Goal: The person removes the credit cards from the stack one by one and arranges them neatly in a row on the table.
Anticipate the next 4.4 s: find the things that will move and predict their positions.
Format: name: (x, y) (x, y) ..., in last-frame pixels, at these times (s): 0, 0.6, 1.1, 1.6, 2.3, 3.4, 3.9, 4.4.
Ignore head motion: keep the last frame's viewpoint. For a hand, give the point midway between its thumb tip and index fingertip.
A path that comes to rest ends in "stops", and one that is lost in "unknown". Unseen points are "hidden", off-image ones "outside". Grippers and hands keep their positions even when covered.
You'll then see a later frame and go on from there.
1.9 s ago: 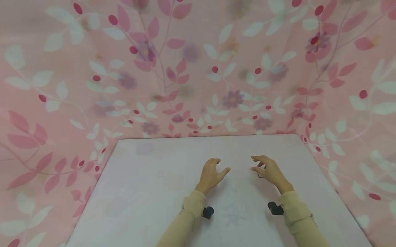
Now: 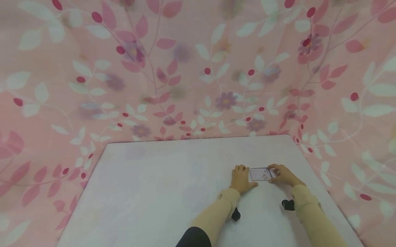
pale pink credit card: (260, 174) (260, 173) (260, 174) (260, 172) (257, 173) (241, 176) (232, 178) (219, 179)
left hand: (253, 178) (253, 175) (253, 175) (253, 175) (251, 174) (235, 177) (225, 178) (212, 179)
right hand: (269, 176) (268, 176) (268, 176) (266, 174) (264, 175) (250, 178) (241, 179) (228, 181)

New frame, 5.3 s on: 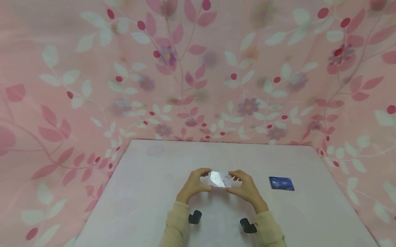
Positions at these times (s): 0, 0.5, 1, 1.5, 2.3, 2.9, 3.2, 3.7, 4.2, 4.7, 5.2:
pale pink credit card: (220, 179) (210, 176) (195, 177) (183, 180) (166, 183) (162, 186) (161, 188) stops
left hand: (210, 180) (200, 176) (187, 176) (175, 179) (157, 183) (153, 187) (153, 189) stops
right hand: (226, 182) (215, 179) (202, 179) (190, 181) (172, 184) (166, 189) stops

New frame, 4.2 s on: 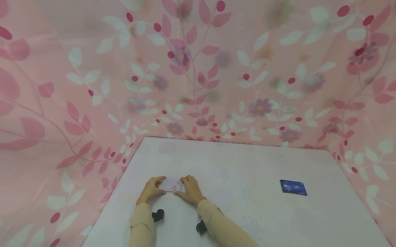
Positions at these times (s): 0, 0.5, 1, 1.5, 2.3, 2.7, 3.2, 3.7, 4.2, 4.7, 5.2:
left hand: (163, 186) (163, 187) (163, 187) (163, 188) (163, 187) (164, 187) (166, 186) (171, 187) (181, 185) (190, 186) (198, 187)
right hand: (175, 188) (175, 188) (176, 187) (175, 187) (176, 187) (177, 185) (181, 185) (187, 186) (193, 189) (201, 191) (209, 192)

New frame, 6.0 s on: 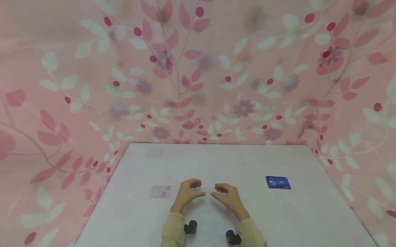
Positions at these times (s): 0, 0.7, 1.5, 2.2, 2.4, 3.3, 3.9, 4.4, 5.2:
left hand: (202, 189) (210, 188) (219, 186) (226, 184) (228, 183) (242, 182) (247, 183) (249, 182) (256, 184)
right hand: (212, 191) (225, 188) (241, 187) (252, 187) (257, 187) (272, 186) (280, 183) (284, 183) (282, 185)

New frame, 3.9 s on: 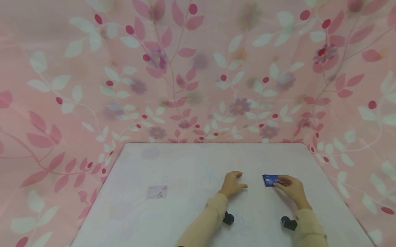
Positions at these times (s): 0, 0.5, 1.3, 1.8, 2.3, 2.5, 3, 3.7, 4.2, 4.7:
left hand: (244, 182) (246, 181) (252, 183) (254, 183) (256, 183) (257, 182) (261, 182) (262, 184) (262, 183) (260, 181)

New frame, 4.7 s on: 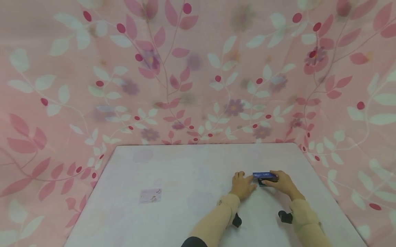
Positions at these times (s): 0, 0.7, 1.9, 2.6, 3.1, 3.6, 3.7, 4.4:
blue credit card: (264, 176) (255, 179) (243, 186) (233, 186) (229, 186) (224, 186) (223, 186) (213, 185)
left hand: (255, 182) (247, 181) (234, 187) (224, 187) (220, 188) (215, 188) (214, 188) (204, 187)
right hand: (267, 178) (263, 179) (249, 191) (239, 191) (235, 191) (230, 189) (229, 189) (218, 188)

